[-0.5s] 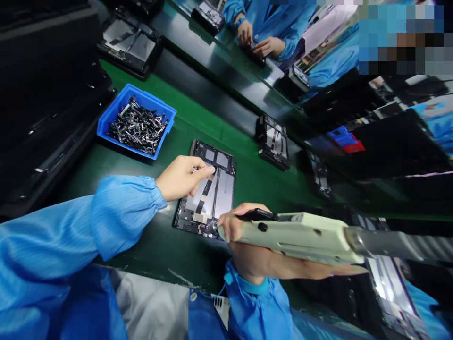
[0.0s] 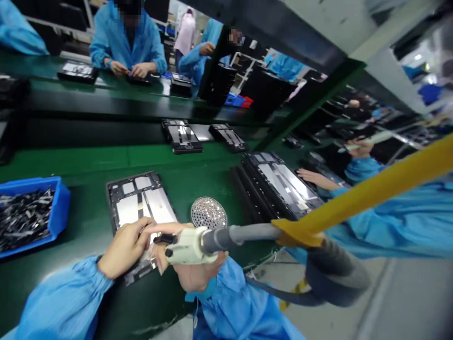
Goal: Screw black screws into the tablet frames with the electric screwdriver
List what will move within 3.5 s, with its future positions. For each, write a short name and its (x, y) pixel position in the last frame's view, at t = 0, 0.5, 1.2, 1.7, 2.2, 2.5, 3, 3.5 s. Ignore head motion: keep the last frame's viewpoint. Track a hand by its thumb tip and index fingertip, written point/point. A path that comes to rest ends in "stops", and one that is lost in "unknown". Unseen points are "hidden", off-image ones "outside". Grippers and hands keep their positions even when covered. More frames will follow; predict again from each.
cream electric screwdriver: (225, 215) (261, 200) (253, 198) (214, 184) (159, 164) (113, 151) (105, 155) (158, 133)
black tablet frame: (142, 219) (142, 219) (142, 219) (142, 219) (142, 219) (142, 219) (142, 219) (141, 232)
left hand: (152, 229)/(158, 232) (154, 223)/(149, 227) (116, 186)/(113, 196) (109, 179)/(105, 186) (117, 185)/(113, 192) (112, 189)/(115, 192) (111, 192)/(117, 192) (114, 201)/(107, 208)

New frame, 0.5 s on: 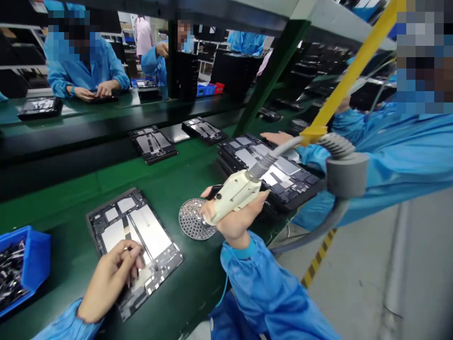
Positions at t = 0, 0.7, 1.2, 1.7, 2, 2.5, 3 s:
cream electric screwdriver: (232, 196) (228, 195) (179, 195) (109, 194) (73, 189) (69, 193) (104, 162)
black tablet frame: (134, 247) (134, 247) (134, 247) (134, 247) (134, 247) (134, 247) (132, 258)
left hand: (140, 246)/(140, 250) (92, 219)/(94, 230) (90, 211)/(89, 220) (103, 214)/(99, 223) (99, 219)/(102, 222) (99, 223)/(104, 221) (101, 231)/(97, 241)
right hand: (271, 192)/(206, 195) (254, 189)/(207, 196) unknown

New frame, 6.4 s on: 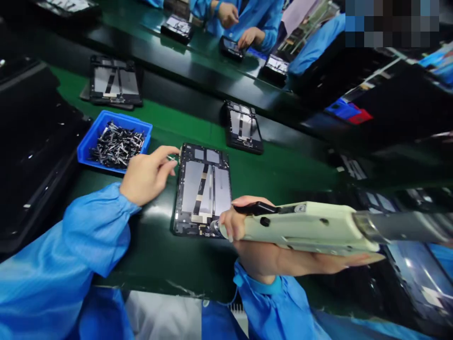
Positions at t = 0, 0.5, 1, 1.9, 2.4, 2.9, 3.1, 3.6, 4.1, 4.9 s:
cream electric screwdriver: (297, 229) (350, 244) (404, 260) (365, 243) (305, 177) (250, 117) (230, 95) (218, 98) (269, 144) (380, 248)
small flex cable part: (172, 158) (169, 155) (169, 155) (181, 143) (177, 140) (181, 143) (182, 145) (184, 148) hidden hidden
left hand: (172, 162)/(179, 155) (217, 181)/(216, 191) (218, 184)/(209, 185) (192, 142)/(187, 144) (180, 135)/(179, 139) (181, 140)/(183, 144) (179, 142)/(184, 144) (180, 142)/(184, 144) (185, 144)/(185, 146) (186, 143)/(184, 145)

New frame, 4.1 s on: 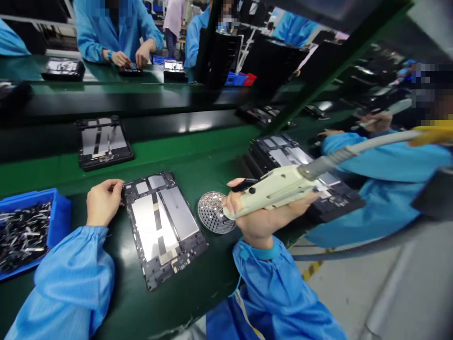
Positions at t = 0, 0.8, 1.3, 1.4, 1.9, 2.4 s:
cream electric screwdriver: (161, 164) (268, 199) (258, 198) (259, 198) (261, 199) (188, 152)
left hand: (119, 184)/(122, 184) (119, 183)/(120, 184) (120, 185)/(123, 183) (121, 185)/(123, 183) (121, 186)/(124, 184) (128, 188)/(130, 189)

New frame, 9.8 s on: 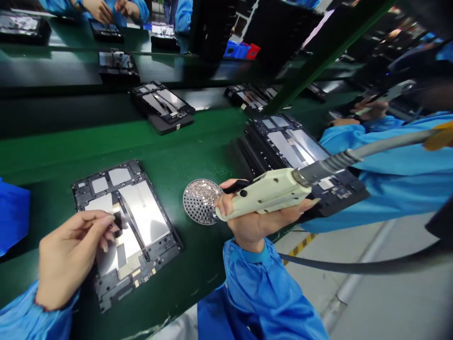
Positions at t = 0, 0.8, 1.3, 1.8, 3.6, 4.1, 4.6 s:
cream electric screwdriver: (263, 194) (108, 193) hidden hidden hidden (205, 174) (205, 174)
black tablet frame: (127, 230) (127, 230) (127, 230) (127, 230) outside hidden hidden
round perforated metal screw tray: (203, 201) (203, 201) (203, 201) (203, 201) (203, 201) (189, 190) (190, 198)
left hand: (115, 214)/(112, 219) (82, 185)/(84, 187) (84, 186)/(85, 188) (87, 188)/(81, 191) outside unknown

